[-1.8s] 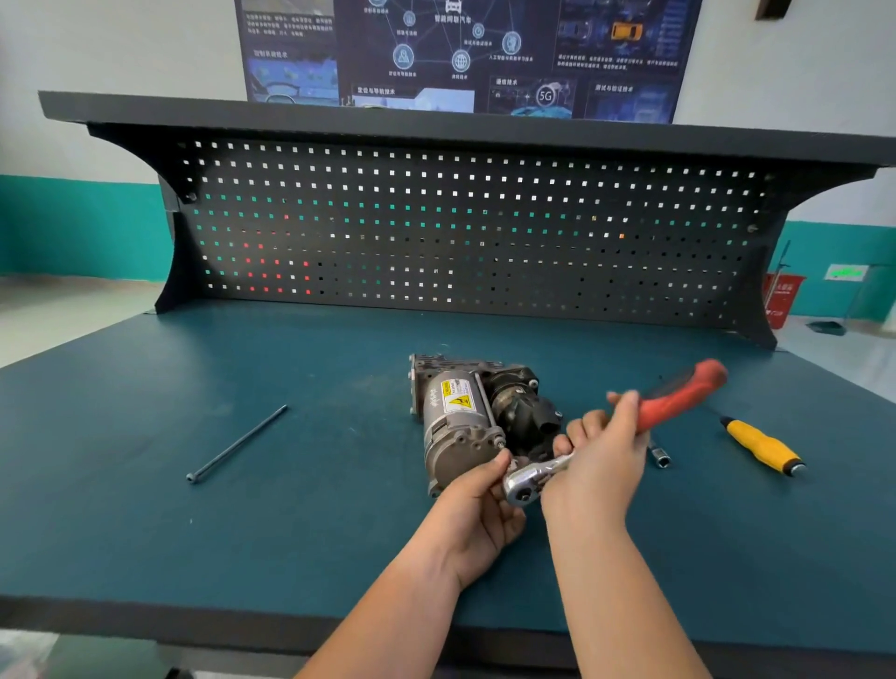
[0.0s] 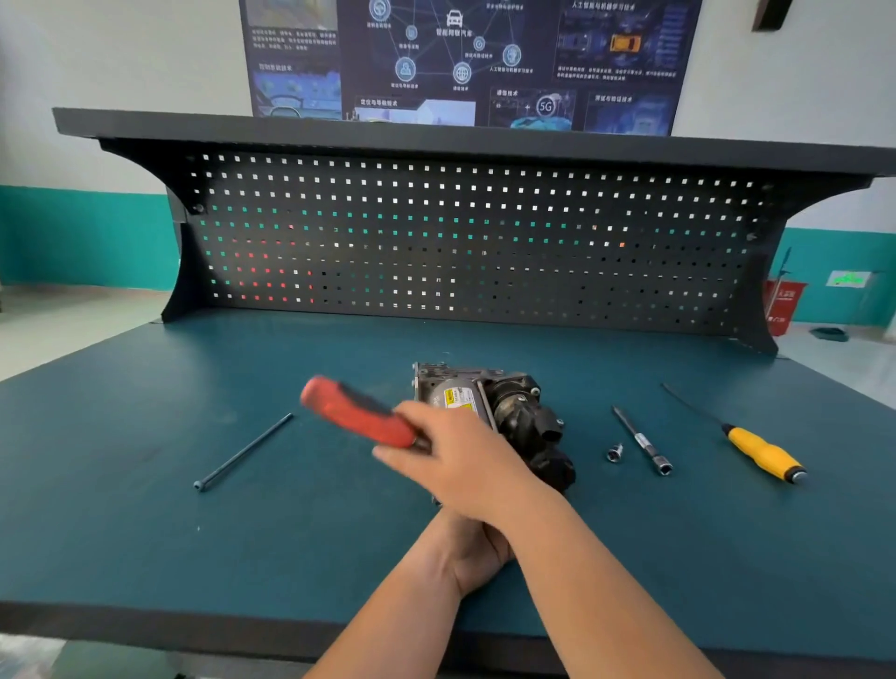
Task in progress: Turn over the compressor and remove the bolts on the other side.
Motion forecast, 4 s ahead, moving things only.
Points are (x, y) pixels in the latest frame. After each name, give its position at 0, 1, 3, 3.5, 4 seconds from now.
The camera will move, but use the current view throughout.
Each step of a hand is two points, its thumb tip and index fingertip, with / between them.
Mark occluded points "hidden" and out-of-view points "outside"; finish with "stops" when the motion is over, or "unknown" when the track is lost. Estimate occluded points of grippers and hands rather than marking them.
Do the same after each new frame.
red-handled ratchet wrench: (417, 442) (489, 404) (412, 438) (609, 428) (600, 421)
right hand: (380, 447)/(395, 445) (454, 383)/(463, 398) (367, 441)/(385, 421) (588, 387)/(588, 403) (593, 376)/(584, 394)

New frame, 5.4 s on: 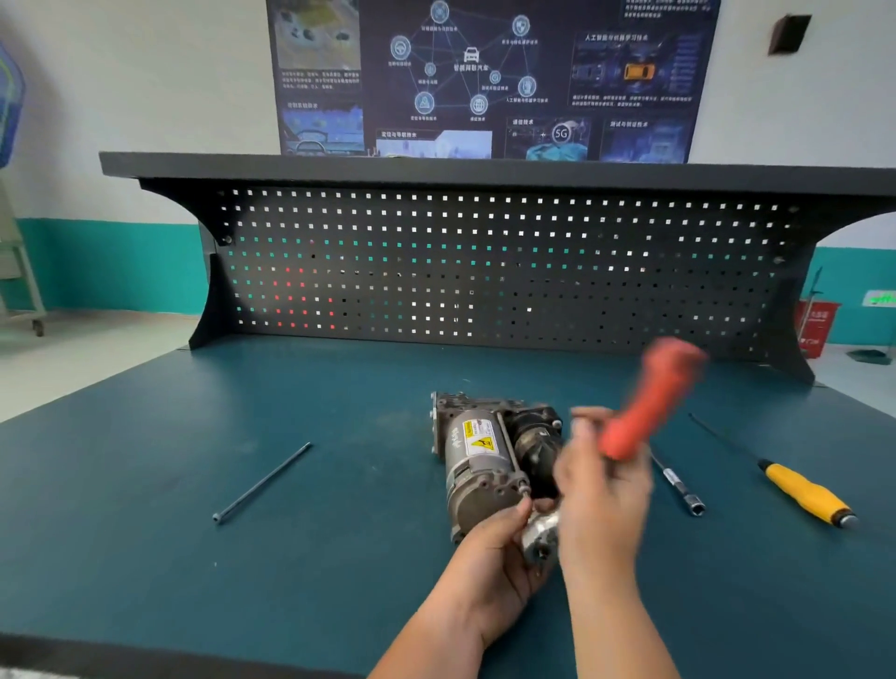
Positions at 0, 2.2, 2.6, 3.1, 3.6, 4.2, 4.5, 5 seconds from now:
red-handled ratchet wrench: (609, 451) (617, 449) (539, 426) (652, 496) (618, 448) (445, 471) (651, 492) (700, 538)
left hand: (544, 512)/(561, 514) (533, 499)/(553, 506) (542, 508)/(565, 510) (535, 502)/(552, 507) (544, 507)/(559, 513) (541, 506)/(553, 499) (537, 502)/(557, 510) (572, 549)/(593, 558)
right hand: (576, 417)/(575, 413) (585, 403)/(594, 445) (498, 394)/(519, 435) (637, 448)/(635, 481) (579, 414)/(591, 449) (418, 467)/(440, 496) (641, 446)/(640, 474) (683, 480)/(683, 516)

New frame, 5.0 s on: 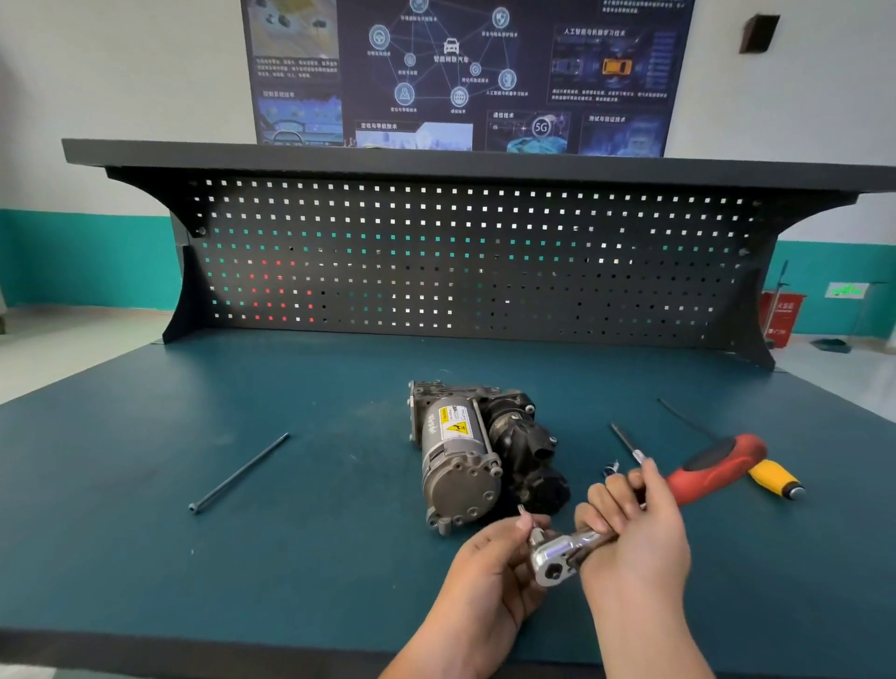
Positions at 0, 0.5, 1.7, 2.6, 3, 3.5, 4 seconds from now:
red-handled ratchet wrench: (650, 504) (725, 519) (703, 535) (703, 535) (704, 534) (704, 545) (638, 505)
left hand: (539, 523)/(558, 531) (666, 585)/(620, 510) (512, 490)/(534, 492) (496, 468)/(514, 475) (663, 574)/(640, 533) (645, 558)/(642, 520) (534, 524)/(502, 500)
right hand: (641, 455)/(639, 488) (715, 478)/(705, 500) (529, 496)/(529, 494) (495, 481)/(489, 462) (730, 520)/(735, 506) (726, 524)/(677, 518) (657, 477)/(622, 513)

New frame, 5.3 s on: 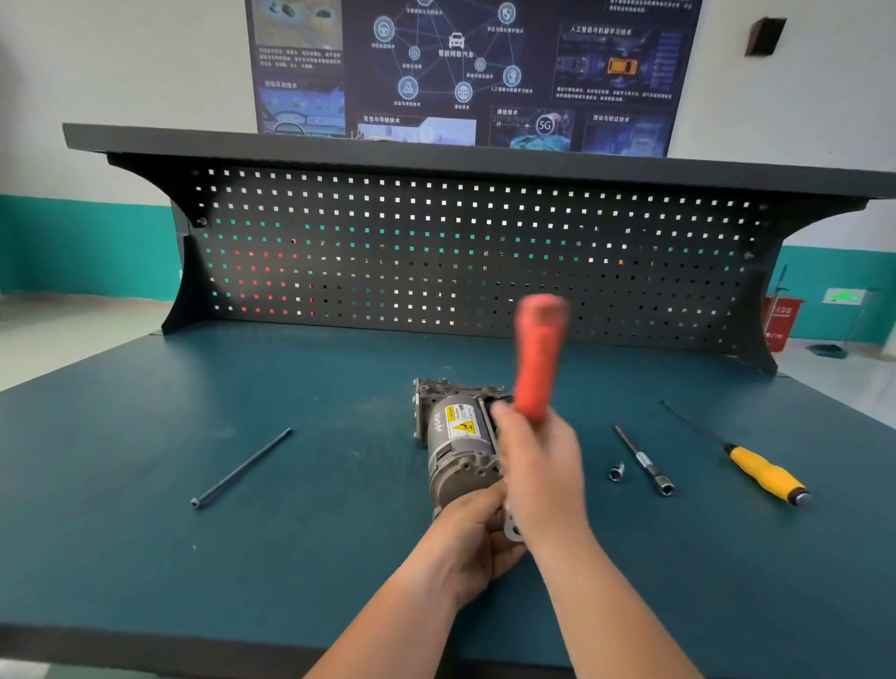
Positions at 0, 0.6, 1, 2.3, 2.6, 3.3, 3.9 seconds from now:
red-handled ratchet wrench: (529, 417) (607, 439) (594, 426) (419, 468) (616, 446) (443, 444) (595, 432)
right hand: (491, 398)/(509, 433) (586, 400)/(584, 452) (575, 387)/(575, 433) (387, 470)/(430, 487) (614, 404)/(607, 443) (422, 439)/(439, 461) (577, 394)/(576, 438)

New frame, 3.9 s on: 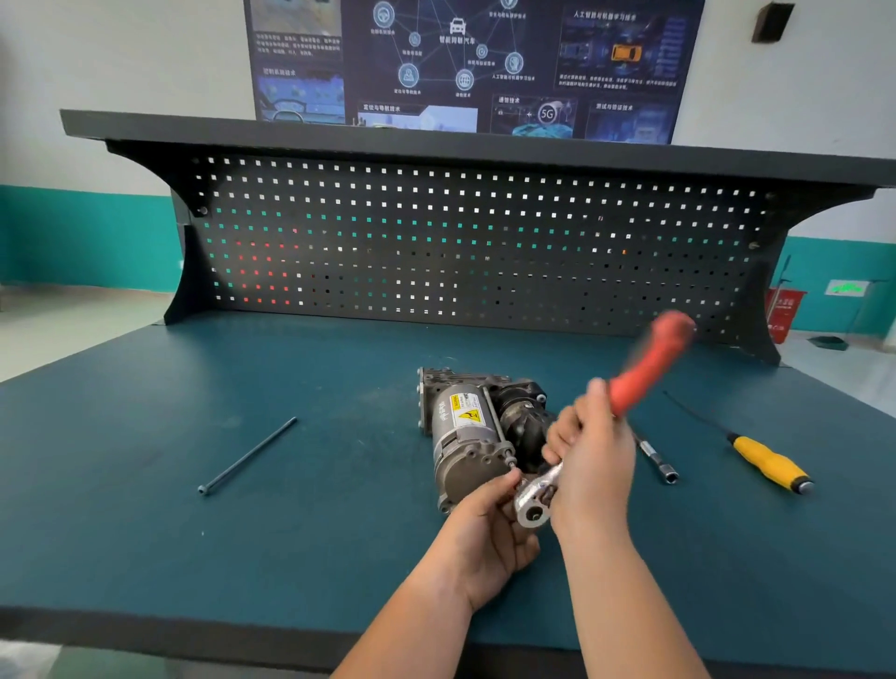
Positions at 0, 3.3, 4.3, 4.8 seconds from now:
red-handled ratchet wrench: (603, 419) (503, 411) (619, 442) (714, 449)
left hand: (529, 476)/(546, 486) (518, 487)/(536, 488) (504, 454)/(544, 468) (652, 521)/(652, 495)
right hand: (585, 382)/(583, 426) (474, 393)/(484, 422) (600, 407)/(596, 441) (726, 411)/(694, 431)

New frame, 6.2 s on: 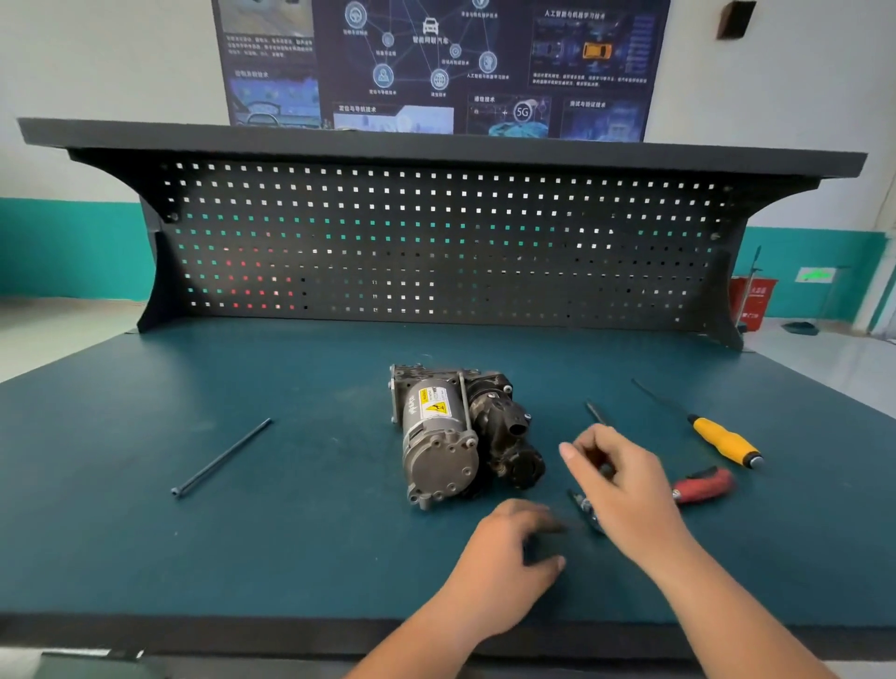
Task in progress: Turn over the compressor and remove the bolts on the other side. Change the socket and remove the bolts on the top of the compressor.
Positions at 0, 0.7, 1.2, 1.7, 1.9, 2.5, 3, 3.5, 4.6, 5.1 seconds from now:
red-handled ratchet wrench: (661, 497) (661, 497) (661, 497) (661, 497) (661, 497) (661, 497) (661, 497) (665, 494) (662, 494) (637, 507)
long steel bolt: (465, 405) (466, 418) (480, 470) (289, 530) (252, 464) (235, 454) (243, 455) stops
gray and black compressor: (462, 430) (462, 430) (462, 430) (462, 430) (462, 430) (462, 430) (462, 430) (462, 430) (400, 443) (392, 433)
left hand: (560, 550)/(571, 519) (462, 446)/(484, 451) (505, 496)/(511, 504) (279, 591)/(277, 604) (234, 485)/(229, 482) (225, 478)/(241, 455) (557, 549)/(582, 522) (611, 509)/(628, 491) (359, 471)/(375, 440) (397, 512)/(421, 497)
right hand: (558, 450)/(578, 475) (477, 397)/(465, 405) (505, 445)/(478, 423) (268, 549)/(259, 518) (249, 467)/(251, 451) (246, 502)/(245, 483) (641, 533)/(627, 515) (615, 506)/(615, 502) (604, 519)/(592, 492) (564, 523)/(565, 512)

